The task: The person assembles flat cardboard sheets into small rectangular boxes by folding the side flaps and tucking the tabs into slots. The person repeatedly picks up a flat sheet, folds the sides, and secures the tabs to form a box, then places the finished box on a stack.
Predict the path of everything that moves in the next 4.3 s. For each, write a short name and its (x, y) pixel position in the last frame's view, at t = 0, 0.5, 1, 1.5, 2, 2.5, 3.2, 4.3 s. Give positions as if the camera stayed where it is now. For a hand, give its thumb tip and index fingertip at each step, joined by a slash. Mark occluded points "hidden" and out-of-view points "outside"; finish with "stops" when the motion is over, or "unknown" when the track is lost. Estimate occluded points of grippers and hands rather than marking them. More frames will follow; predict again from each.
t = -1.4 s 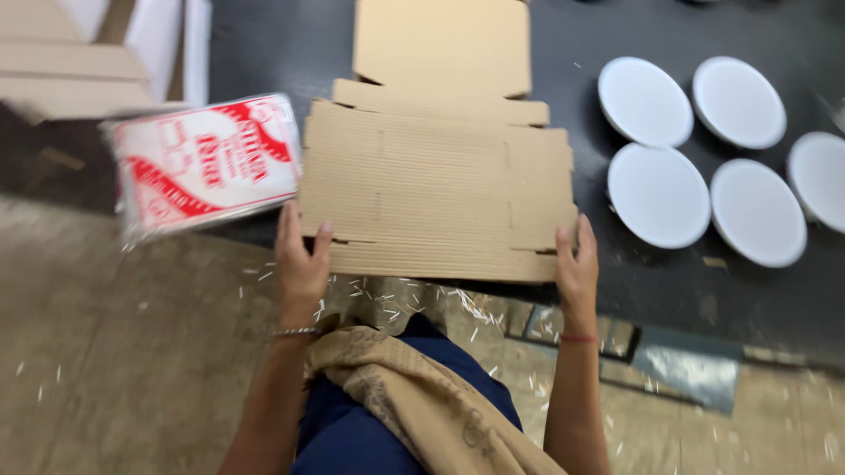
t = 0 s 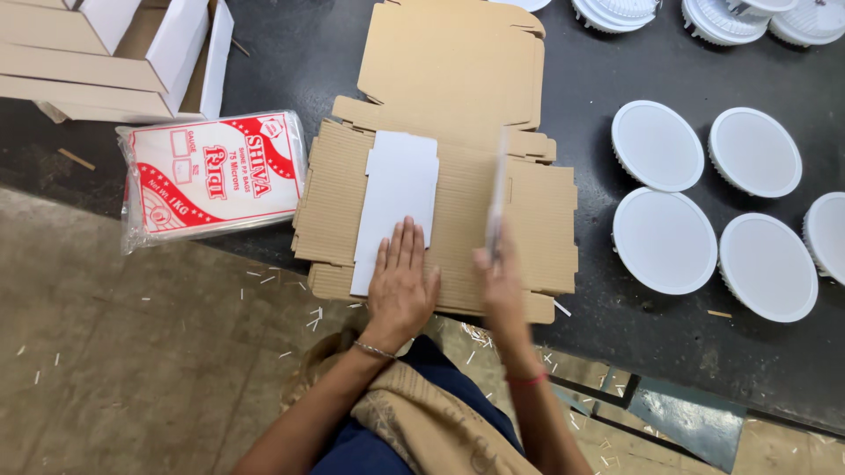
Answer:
brown and white cardboard box blank: (449, 165) (448, 162) (455, 167) (456, 165) (458, 168) (453, 175) (449, 177) (457, 184)
left hand: (434, 266)/(413, 222) (375, 167)/(369, 162) (395, 150)/(373, 122) (422, 172)/(422, 147) (389, 88)/(397, 128) (278, 242)/(301, 241) (400, 319)/(406, 284) (357, 131)/(392, 146)
right hand: (482, 256)/(505, 224) (519, 197)/(504, 190) (514, 183)/(523, 163) (486, 184)/(499, 166) (551, 121)/(521, 146) (646, 300)/(600, 292) (444, 358)/(456, 323) (475, 340)/(461, 331)

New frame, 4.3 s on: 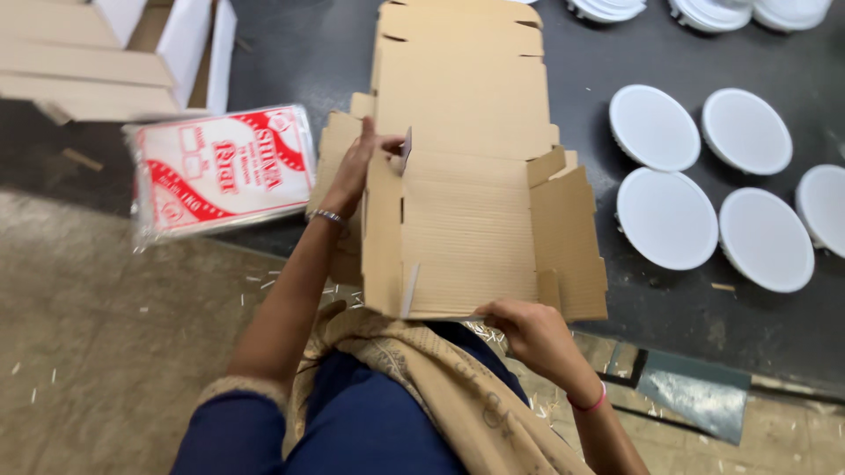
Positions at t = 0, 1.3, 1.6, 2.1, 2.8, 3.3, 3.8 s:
brown and white cardboard box blank: (465, 172) (473, 175) (460, 159) (455, 142) stops
left hand: (365, 122)/(397, 139) (376, 152)/(396, 157) (400, 169)/(395, 147) (408, 158)/(391, 141) (424, 162)/(388, 128) (420, 155)/(378, 127) (410, 160)/(381, 144)
right hand: (492, 321)/(477, 313) (507, 318)/(493, 274) (521, 268)/(500, 267) (484, 264)/(450, 251) (461, 268)/(455, 256) (467, 266)/(480, 251) (444, 246)/(449, 219)

